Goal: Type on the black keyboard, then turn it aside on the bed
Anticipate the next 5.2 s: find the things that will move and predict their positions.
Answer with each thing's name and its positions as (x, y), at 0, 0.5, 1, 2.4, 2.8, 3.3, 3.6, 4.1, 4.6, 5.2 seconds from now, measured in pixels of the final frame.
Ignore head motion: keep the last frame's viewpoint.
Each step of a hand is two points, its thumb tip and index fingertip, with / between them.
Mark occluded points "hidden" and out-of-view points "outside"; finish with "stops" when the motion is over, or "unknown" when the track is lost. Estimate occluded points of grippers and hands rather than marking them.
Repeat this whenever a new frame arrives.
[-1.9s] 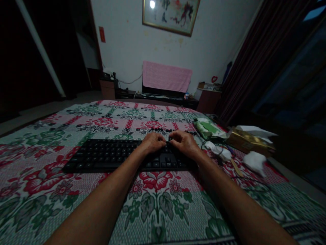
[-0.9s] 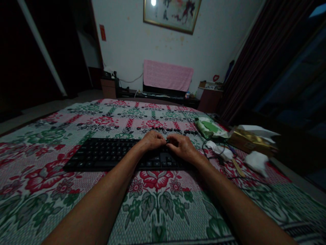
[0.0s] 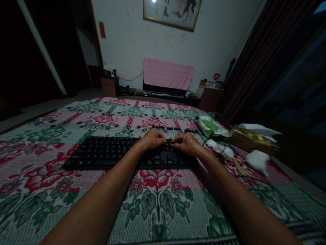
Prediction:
black keycap: hidden hidden hidden (186, 130) (184, 130) (175, 140) (174, 141) (176, 141) (174, 139) (173, 138)
left hand: (165, 141)/(165, 143) (168, 144)/(170, 144) (169, 146)/(171, 145) (168, 142)/(168, 142) (168, 141)/(168, 142) (167, 141)/(168, 141) (167, 142)/(168, 141) (167, 142)/(169, 141) (171, 140)/(172, 138) (170, 137)/(171, 138)
right hand: (174, 146)/(172, 144) (174, 146)/(172, 145) (173, 146)/(172, 145) (187, 132)/(186, 129) (185, 132)/(183, 129) (179, 144)/(175, 140) (179, 144)/(175, 140) (181, 144)/(175, 141) (178, 141)/(176, 138) (175, 141)/(175, 136)

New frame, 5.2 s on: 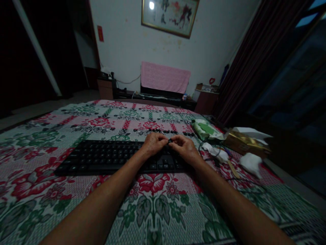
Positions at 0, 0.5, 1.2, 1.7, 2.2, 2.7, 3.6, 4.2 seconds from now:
black keycap: (169, 142) (169, 142) (173, 143) (172, 146) (172, 147) stops
left hand: (167, 141)/(167, 142) (166, 141)/(166, 145) (165, 143)/(168, 143) (168, 147)/(172, 146) (168, 149)/(174, 147) (168, 149)/(174, 146) (168, 149)/(174, 147) (167, 150)/(173, 149)
right hand: (171, 144)/(171, 139) (174, 145)/(169, 140) (177, 147)/(174, 144) (174, 149)/(173, 148) stops

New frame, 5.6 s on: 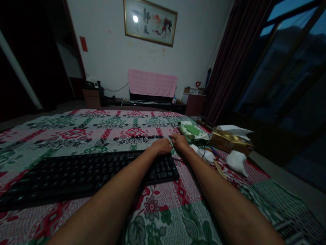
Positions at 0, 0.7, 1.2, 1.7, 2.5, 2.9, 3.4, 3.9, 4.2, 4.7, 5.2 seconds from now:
black keycap: (171, 137) (171, 139) (170, 139) (160, 141) (149, 142) (152, 140) (150, 140) (154, 138) (158, 139) (153, 146) (159, 150)
left hand: (170, 146)/(169, 147) (170, 146)/(169, 148) (170, 146)/(171, 147) (157, 143)/(160, 141) (150, 146)/(151, 144) (148, 145)/(149, 145) (149, 146)/(148, 145) (147, 145)/(148, 145) (149, 143)/(150, 143) (151, 150)/(153, 149) (159, 152)/(158, 152)
right hand: (172, 138)/(169, 136) (174, 140)/(170, 138) (174, 141)/(169, 140) (166, 143)/(160, 141) (153, 147)/(148, 144) (155, 146)/(150, 140) (155, 147)/(149, 143) (158, 143)/(153, 139) (161, 142)/(158, 138) (158, 151)/(153, 146) (161, 153)/(159, 150)

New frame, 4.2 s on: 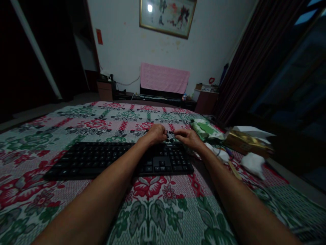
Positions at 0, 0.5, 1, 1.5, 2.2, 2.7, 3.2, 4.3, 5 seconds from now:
black keycap: (174, 134) (170, 141) (175, 145) (175, 147) stops
left hand: (165, 138)/(166, 138) (168, 144)/(169, 143) (175, 147)/(173, 146) (170, 146)/(173, 145) (172, 148)/(173, 149) (171, 144)/(172, 146) (173, 147)/(172, 148) (173, 146)/(172, 148) (171, 144)/(170, 145)
right hand: (177, 137)/(173, 134) (174, 145)/(170, 141) (178, 148)/(175, 145) (178, 149)/(176, 149) stops

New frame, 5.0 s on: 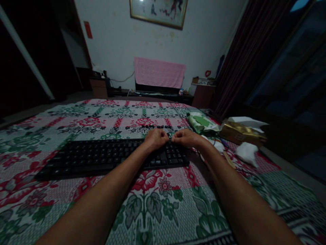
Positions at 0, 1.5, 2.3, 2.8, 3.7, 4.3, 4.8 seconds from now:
black keycap: hidden (166, 129) (166, 135) (174, 139) (175, 143) stops
left hand: (167, 137)/(166, 139) (165, 131)/(166, 131) (165, 134)/(165, 138) (165, 135)/(167, 135) (171, 143)/(176, 143) stops
right hand: (173, 141)/(174, 143) (170, 132)/(167, 127) (172, 138)/(166, 135) (177, 141)/(175, 140) (178, 144)/(177, 143) stops

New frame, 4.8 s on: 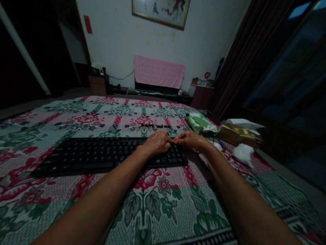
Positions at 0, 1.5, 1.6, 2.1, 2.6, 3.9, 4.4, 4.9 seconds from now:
black keycap: hidden (164, 132) (166, 133) (166, 135) (166, 135) (178, 140) stops
left hand: (169, 143)/(175, 142) (161, 133)/(164, 131) (162, 134)/(165, 135) (162, 136)/(164, 139) (164, 134)/(163, 139) (163, 137)/(166, 137) stops
right hand: (176, 142)/(176, 143) (168, 134)/(165, 128) (169, 136)/(166, 130) (170, 138)/(165, 131) (169, 138)/(165, 131) (181, 144)/(177, 141) stops

